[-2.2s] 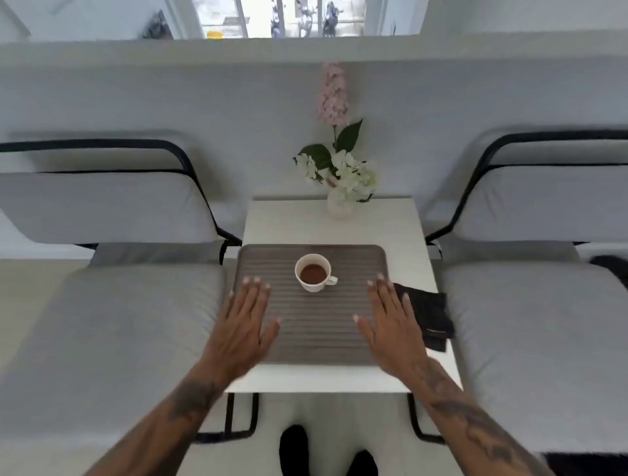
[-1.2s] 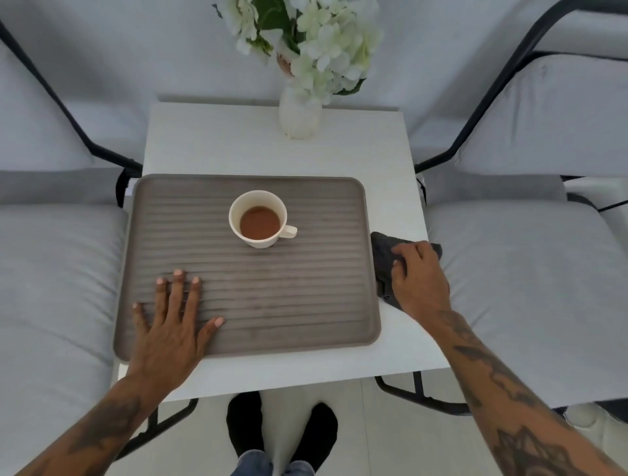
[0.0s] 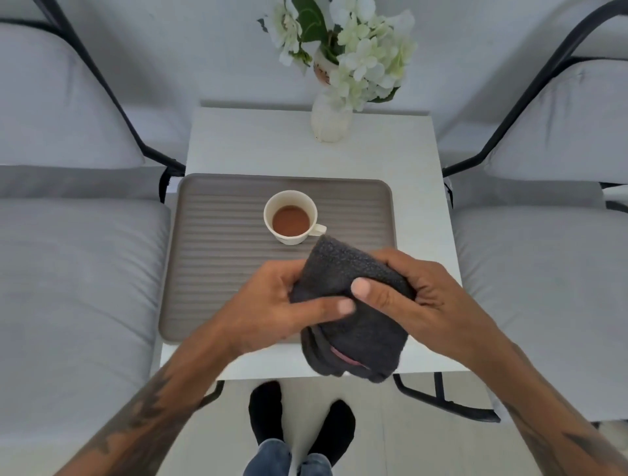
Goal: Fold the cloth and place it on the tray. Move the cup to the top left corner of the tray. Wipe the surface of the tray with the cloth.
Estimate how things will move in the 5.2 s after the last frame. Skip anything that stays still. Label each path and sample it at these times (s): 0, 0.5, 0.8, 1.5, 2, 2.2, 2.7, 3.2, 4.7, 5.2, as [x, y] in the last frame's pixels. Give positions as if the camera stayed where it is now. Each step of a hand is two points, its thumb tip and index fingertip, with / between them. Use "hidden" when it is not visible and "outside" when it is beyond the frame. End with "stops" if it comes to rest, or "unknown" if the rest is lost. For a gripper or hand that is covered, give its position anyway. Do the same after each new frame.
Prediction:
dark gray cloth: [351, 309] [298, 323] [286, 290] [290, 286] [288, 290] [276, 289] [281, 288] [281, 288] [250, 283] [255, 295]
white cup of tea: [290, 217] [290, 217] [290, 217] [290, 217] [290, 217] [290, 217] [293, 215] [238, 186] [215, 191] [215, 191]
left hand: [344, 307]/[349, 276] [269, 299]/[277, 283] [255, 283]/[242, 262] [266, 253]/[261, 226] [262, 256]/[248, 221] [292, 234]/[272, 185] [284, 235]/[281, 202] [231, 202]/[221, 169] [242, 338]/[197, 278] [243, 342]/[198, 274]
right hand: [359, 284]/[354, 286] [309, 281]/[305, 275] [313, 265]/[319, 253] [275, 297]/[276, 265] [264, 294]/[262, 263] [297, 257]/[294, 243] [310, 222]/[309, 208] [258, 194]/[259, 176] [243, 304]/[233, 278] [234, 340]/[211, 324]

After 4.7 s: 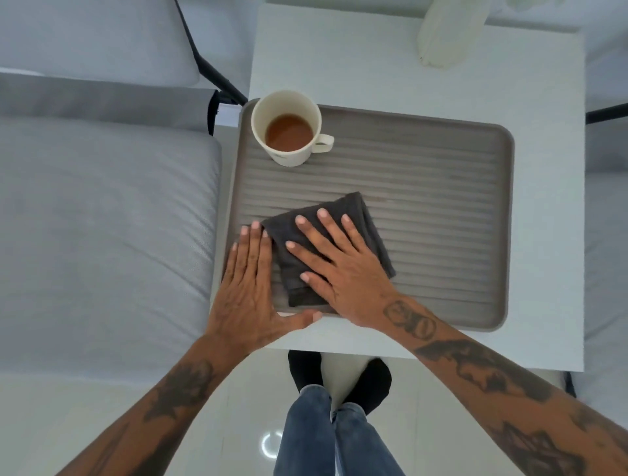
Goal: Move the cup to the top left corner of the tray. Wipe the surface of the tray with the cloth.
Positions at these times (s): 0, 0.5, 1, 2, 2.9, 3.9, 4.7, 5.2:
dark gray cloth: [326, 247] [329, 261] [435, 279] [439, 241] [309, 217] [283, 232] [320, 234] [419, 223]
left hand: [317, 311]/[263, 236] [320, 316]/[265, 231] [322, 319]/[269, 227] [323, 318]/[281, 233] [325, 318]/[269, 229] [319, 307]/[319, 303] [323, 311]/[324, 305] [324, 310]/[325, 302]
right hand: [317, 271]/[305, 239] [304, 309]/[278, 290] [431, 309]/[402, 290] [397, 243]/[398, 217] [295, 241]/[282, 215] [267, 253]/[252, 253] [306, 258]/[288, 254] [427, 248]/[416, 243]

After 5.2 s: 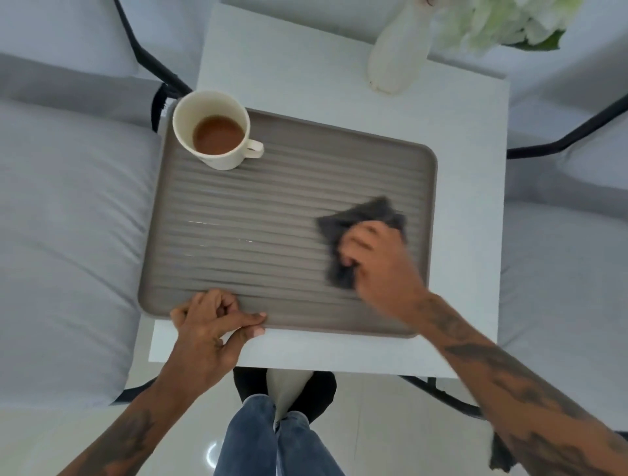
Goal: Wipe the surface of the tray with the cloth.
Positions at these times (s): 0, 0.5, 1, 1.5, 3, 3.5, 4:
dark gray cloth: [361, 240] [324, 198] [353, 188] [376, 175] [272, 228] [307, 248] [383, 272]
left hand: [262, 326]/[265, 316] [270, 324]/[263, 323] [277, 282]/[230, 235] [274, 280]/[229, 228] [268, 298]/[213, 237] [267, 303]/[223, 244] [267, 305]/[224, 241]
right hand: [367, 266]/[357, 260] [319, 227]/[309, 214] [324, 210]/[319, 200] [351, 189]/[348, 180] [262, 252]/[249, 243] [287, 261]/[276, 253] [384, 282]/[374, 268]

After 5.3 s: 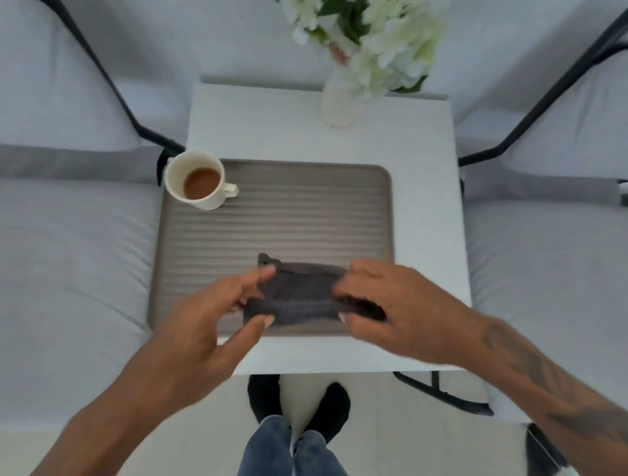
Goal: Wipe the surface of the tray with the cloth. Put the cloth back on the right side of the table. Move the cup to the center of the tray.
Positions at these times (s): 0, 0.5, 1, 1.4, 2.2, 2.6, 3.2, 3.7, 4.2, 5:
dark gray cloth: [306, 294] [480, 230] [431, 273] stops
white cup of tea: [196, 181] [196, 181] [196, 181] [196, 181] [224, 194] [299, 231] [290, 232] stops
left hand: [270, 321]/[280, 278] [452, 232]/[458, 217] [356, 309]/[359, 302] [144, 186]/[141, 172] [207, 198]/[205, 176] [281, 239]/[282, 215] [269, 238]/[270, 214] [270, 242]/[268, 213] [266, 242]/[262, 212] [160, 261]/[164, 247]
right hand: [343, 317]/[334, 306] [533, 240]/[519, 226] [448, 308]/[439, 301] [228, 187]/[224, 177] [243, 202]/[238, 188] [318, 240]/[314, 223] [310, 240]/[304, 224] [298, 240]/[296, 220] [299, 241]/[297, 218] [390, 251]/[384, 238]

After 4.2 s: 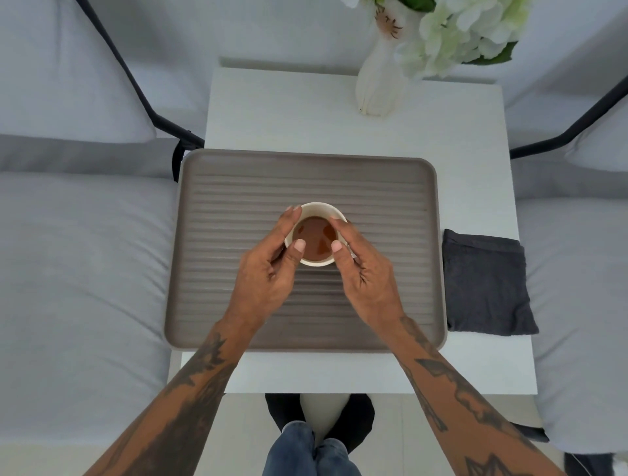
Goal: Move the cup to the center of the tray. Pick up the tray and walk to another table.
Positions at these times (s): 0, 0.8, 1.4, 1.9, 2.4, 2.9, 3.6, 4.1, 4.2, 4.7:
white cup of tea: [317, 234] [317, 232] [321, 228] [337, 315] hidden hidden hidden hidden hidden hidden
gray ribbed tray: [306, 249] [306, 251] [310, 255] [319, 462] hidden hidden hidden hidden hidden hidden
left hand: [300, 245]/[295, 211] [180, 265]/[184, 248] [150, 269]/[157, 238] unknown
right hand: [338, 245]/[336, 218] [436, 256]/[429, 241] [467, 258]/[454, 239] unknown

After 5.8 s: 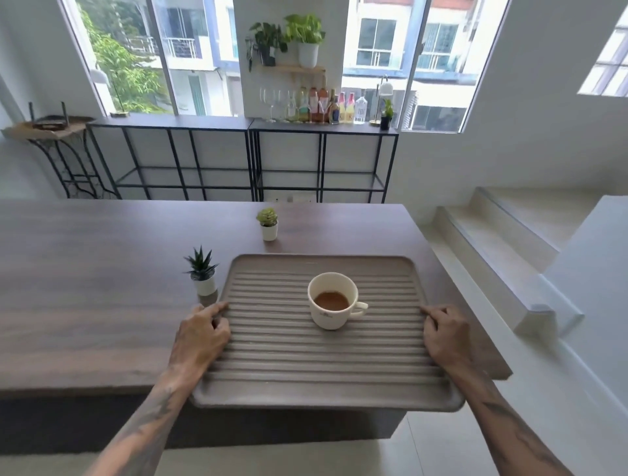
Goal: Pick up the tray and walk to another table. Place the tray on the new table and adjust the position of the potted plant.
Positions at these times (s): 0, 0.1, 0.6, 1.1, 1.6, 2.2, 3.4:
white cup of tea: [333, 299] [332, 288] [326, 273] stops
gray ribbed tray: [325, 326] [325, 314] [321, 298] stops
spiky dark succulent in white pot: [202, 274] [202, 274] [202, 274] [202, 274] [202, 274] [209, 273] [374, 193]
round green succulent in white pot: [268, 224] [268, 224] [268, 224] [268, 224] [268, 224] [270, 222] [430, 213]
left hand: [221, 320]/[227, 301] [228, 309]/[233, 292] [238, 293]/[241, 278] [235, 298]/[239, 288] [206, 281]/[198, 275] [222, 277]/[184, 262] [389, 205]/[379, 199]
right hand: [433, 320]/[425, 307] [424, 304]/[416, 294] [405, 285]/[398, 279] [401, 285]/[395, 279] [366, 231]/[364, 223] [257, 236]/[270, 224] [417, 222]/[429, 210]

